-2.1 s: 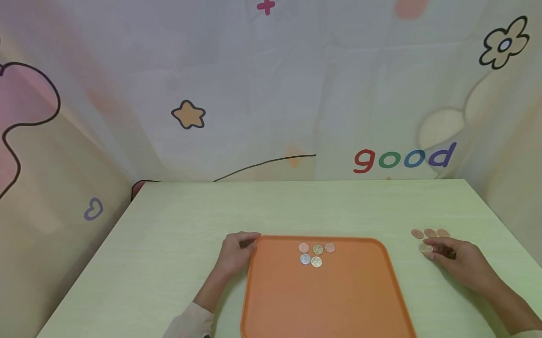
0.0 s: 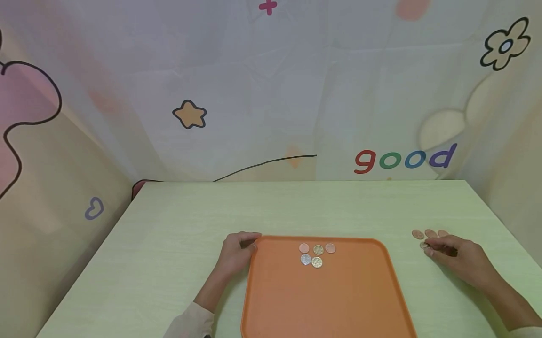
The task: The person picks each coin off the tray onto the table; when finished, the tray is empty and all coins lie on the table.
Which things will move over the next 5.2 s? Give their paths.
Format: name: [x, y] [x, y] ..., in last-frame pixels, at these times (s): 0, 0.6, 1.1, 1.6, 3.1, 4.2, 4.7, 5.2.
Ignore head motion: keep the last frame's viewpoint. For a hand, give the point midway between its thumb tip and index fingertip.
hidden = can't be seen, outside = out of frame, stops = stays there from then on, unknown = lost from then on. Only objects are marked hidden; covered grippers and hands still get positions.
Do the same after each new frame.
right hand: [418, 243] [422, 242] [405, 235] [379, 232] [321, 249] [313, 256] stops

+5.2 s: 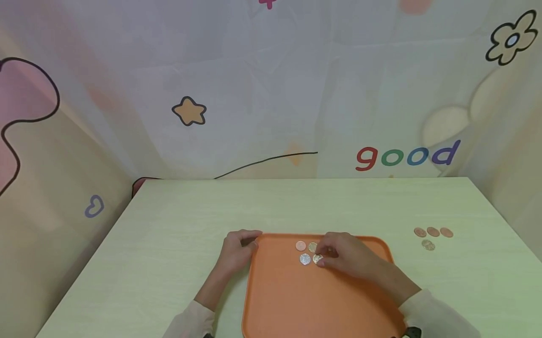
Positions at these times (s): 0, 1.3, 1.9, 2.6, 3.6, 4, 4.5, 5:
gold coin: [318, 259] [319, 260] [320, 258] [325, 251] [347, 240] [364, 236] [391, 240] [416, 241]
right hand: [316, 254] [317, 255] [315, 256] [320, 247] [342, 236] [359, 234] [385, 236] [408, 237]

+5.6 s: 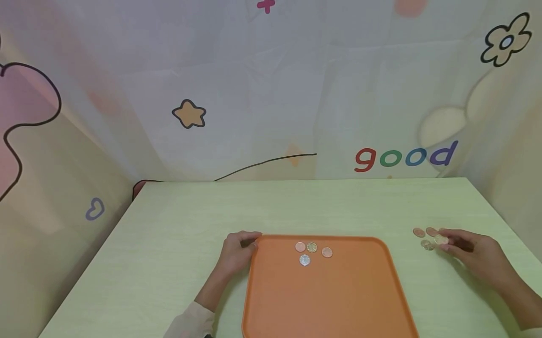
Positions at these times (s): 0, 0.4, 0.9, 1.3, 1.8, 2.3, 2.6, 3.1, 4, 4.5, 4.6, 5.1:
right hand: [431, 235] [435, 239] [434, 240] [434, 239] [432, 239] [437, 233] [429, 226] [357, 225] [323, 247] stops

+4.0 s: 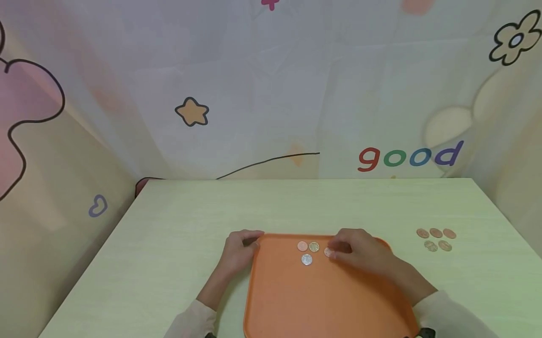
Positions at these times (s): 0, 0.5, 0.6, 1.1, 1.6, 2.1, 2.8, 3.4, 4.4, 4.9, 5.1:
copper coin: [328, 252] [329, 252] [328, 252] [331, 253] [332, 251] [335, 247] [365, 229] [421, 231] [462, 247] stops
right hand: [326, 246] [325, 248] [325, 249] [326, 249] [325, 249] [330, 243] [362, 226] [412, 227] [453, 239] stops

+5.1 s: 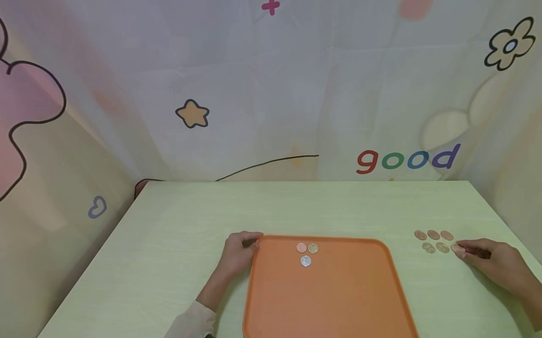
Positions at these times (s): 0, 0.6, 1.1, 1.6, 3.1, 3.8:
right hand: [447, 242] [445, 242] [445, 242] [446, 242] [382, 237] [330, 239]

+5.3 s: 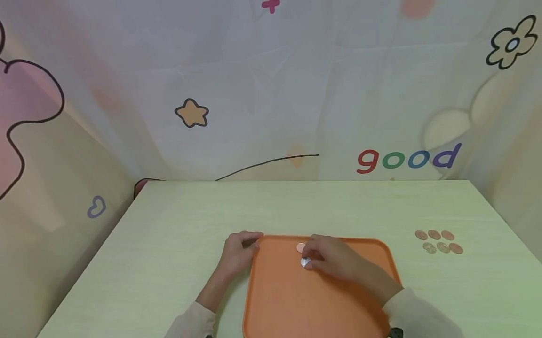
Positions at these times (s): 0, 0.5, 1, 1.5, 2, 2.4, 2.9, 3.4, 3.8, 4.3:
silver coin: [306, 263] [306, 262] [310, 261] [320, 258] [336, 249] [353, 243] [384, 242] [424, 248] [440, 257] [442, 260]
right hand: [304, 258] [304, 259] [309, 260] [316, 255] [331, 245] [349, 239] [379, 238] [412, 243] [433, 251] [435, 254]

